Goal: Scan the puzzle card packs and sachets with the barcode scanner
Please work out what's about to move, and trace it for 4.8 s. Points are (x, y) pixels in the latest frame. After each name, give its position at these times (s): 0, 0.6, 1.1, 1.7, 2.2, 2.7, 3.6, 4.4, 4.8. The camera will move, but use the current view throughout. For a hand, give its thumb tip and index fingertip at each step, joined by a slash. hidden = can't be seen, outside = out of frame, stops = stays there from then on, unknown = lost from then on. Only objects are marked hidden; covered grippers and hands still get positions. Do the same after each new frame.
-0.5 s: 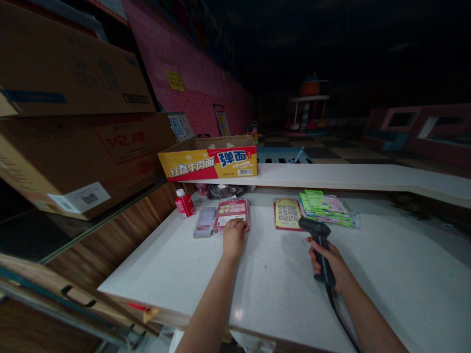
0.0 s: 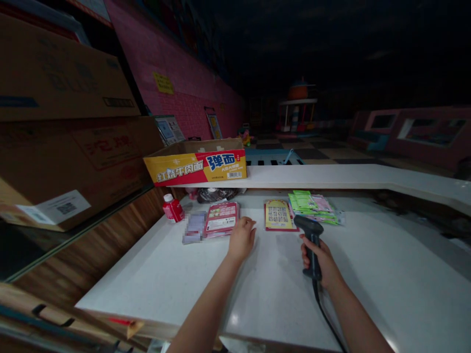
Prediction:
black barcode scanner: (312, 241) (313, 239) (314, 239) (313, 239) (313, 239) (312, 241) (305, 244) stops
yellow puzzle card pack: (278, 215) (279, 214) (279, 214) (279, 213) (279, 213) (277, 211) (259, 203) stops
left hand: (253, 229)/(257, 224) (265, 223)/(264, 220) (266, 222)/(264, 222) (266, 223)/(264, 223) (273, 222)/(263, 220) (267, 221)/(264, 221) (256, 220)/(252, 220) (255, 226)/(253, 221) (256, 226)/(254, 221)
right hand: (302, 237)/(302, 238) (304, 233)/(305, 236) (304, 232)/(305, 235) (303, 233)/(304, 236) (303, 233)/(304, 236) (302, 233)/(304, 237) (296, 243)/(294, 238) (293, 249)/(295, 247) (291, 249)/(294, 249)

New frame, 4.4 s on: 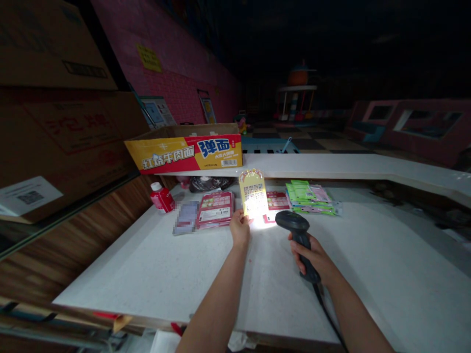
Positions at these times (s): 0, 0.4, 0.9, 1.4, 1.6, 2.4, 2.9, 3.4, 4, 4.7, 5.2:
black barcode scanner: (300, 238) (299, 238) (300, 238) (301, 238) (305, 235) (307, 236) (307, 235) (313, 232) (317, 229) (315, 230) (309, 232)
yellow puzzle card pack: (254, 194) (255, 193) (262, 195) (261, 194) (260, 195) (213, 209) stops
red puzzle card pack: (277, 204) (277, 204) (277, 204) (277, 204) (277, 204) (277, 204) (277, 204) (277, 204) (284, 205) (258, 200) (255, 199)
left hand: (250, 217)/(247, 212) (250, 217)/(248, 212) (255, 216)/(251, 213) (256, 214)/(252, 212) (256, 214)/(252, 212) (203, 220)/(205, 216) (220, 228)/(225, 217) (237, 225)/(244, 219) (270, 209)/(268, 212) (254, 217)/(250, 211) unknown
right hand: (290, 242)/(291, 240) (288, 241)/(289, 241) (288, 240)/(290, 240) (290, 238)/(289, 234) (295, 232)/(293, 229) (298, 232)/(296, 230) (299, 232)/(297, 230) (304, 229)/(303, 226) (310, 223)/(309, 224) (306, 226)/(305, 225) (298, 229)/(298, 227)

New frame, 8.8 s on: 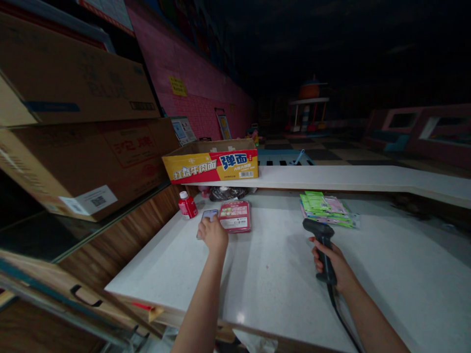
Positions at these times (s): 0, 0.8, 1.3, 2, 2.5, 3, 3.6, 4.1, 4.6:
black barcode scanner: (322, 245) (326, 244) (324, 244) (327, 244) (326, 242) (347, 234) (356, 237) (350, 235) (345, 235)
green sachet: hidden hidden hidden hidden hidden (315, 195) (312, 192) (302, 201) (290, 210)
left hand: (217, 223)/(219, 217) (247, 230)/(246, 221) (247, 230)/(247, 222) (248, 230)/(247, 223) (246, 228)/(245, 221) (273, 226)/(280, 217) (313, 199)/(302, 200) unknown
right hand: (312, 241)/(311, 240) (315, 241)/(314, 240) (316, 241)/(315, 240) (317, 240)/(316, 240) (317, 238)/(316, 238) (338, 230)/(338, 229) (347, 229)/(346, 229) (343, 228)/(341, 228) (337, 229)/(334, 228)

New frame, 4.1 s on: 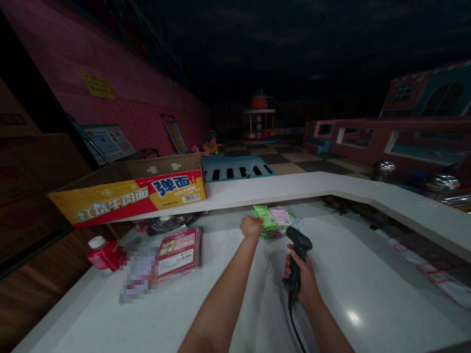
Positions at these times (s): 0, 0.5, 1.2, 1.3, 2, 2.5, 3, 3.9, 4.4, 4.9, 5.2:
black barcode scanner: (297, 254) (293, 257) (282, 280) (283, 280) (284, 260) (291, 256) (291, 256) (302, 250) (299, 251) (287, 259) (283, 266)
green sachet: (254, 225) (242, 240) (238, 240) (239, 240) (239, 242) (227, 249) (215, 244) (213, 241) stops
green sachet: hidden (263, 222) (263, 222) (263, 222) (263, 222) (263, 222) (263, 222) (263, 219) (256, 220) (237, 236) (235, 236)
right hand: (291, 250)/(290, 247) (285, 254)/(284, 250) (271, 287)/(274, 282) (272, 287)/(275, 283) (275, 263)/(272, 256) (284, 256)/(280, 252) (284, 256)/(280, 252) (294, 248)/(292, 246) (292, 248)/(290, 246) (279, 262)/(276, 255) (275, 270)/(274, 267)

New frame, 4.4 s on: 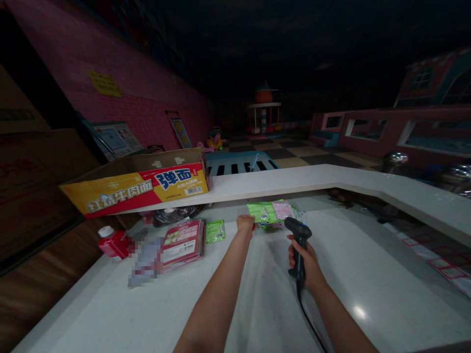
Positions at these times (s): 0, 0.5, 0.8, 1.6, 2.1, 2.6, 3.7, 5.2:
black barcode scanner: (300, 243) (287, 250) (282, 257) (287, 255) (291, 252) (290, 251) (310, 242) (315, 238)
green sachet: (257, 213) (237, 227) (235, 228) (235, 229) (228, 229) (227, 229) (231, 227) (231, 227)
left hand: (256, 215)/(253, 218) (236, 234)/(237, 234) (234, 235)/(235, 235) (233, 234)/(235, 235) (226, 228)/(227, 231) (240, 241)/(238, 233) (263, 225)/(265, 221) (280, 211)/(279, 209)
right hand: (291, 240)/(290, 238) (278, 253)/(276, 246) (274, 261)/(273, 258) (279, 254)/(277, 253) (283, 249)/(281, 249) (283, 250)/(281, 249) (299, 238)/(303, 239) (306, 232)/(307, 235)

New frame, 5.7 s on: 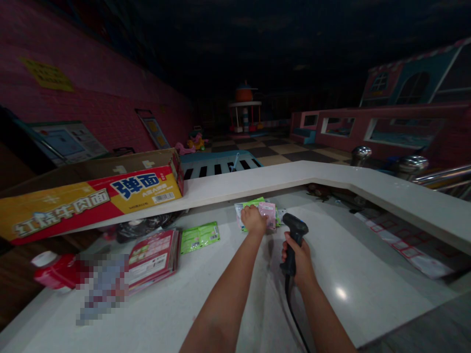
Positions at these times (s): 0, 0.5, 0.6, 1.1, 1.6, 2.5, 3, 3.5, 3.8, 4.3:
black barcode scanner: (294, 238) (293, 239) (292, 241) (269, 258) (269, 261) (279, 252) (279, 251) (278, 252) (278, 252) (288, 245)
pink sachet: (267, 216) (251, 222) (239, 226) (224, 233) (223, 234) (201, 237) (197, 240) (186, 244) stops
left hand: (266, 216)/(256, 211) (246, 218)/(243, 221) (236, 223)/(231, 226) (226, 241)/(221, 241) (224, 242)/(221, 241) (200, 238)/(197, 238) (219, 248)/(218, 237) (210, 248)/(203, 243) (207, 248)/(204, 244) (224, 249)/(224, 242)
right hand: (284, 234)/(286, 236) (283, 236)/(285, 236) (282, 237)/(284, 237) (261, 264)/(260, 257) (261, 267)/(263, 264) (269, 251)/(269, 250) (268, 251)/(269, 250) (269, 251)/(270, 250) (268, 251)/(269, 251) (279, 243)/(280, 241)

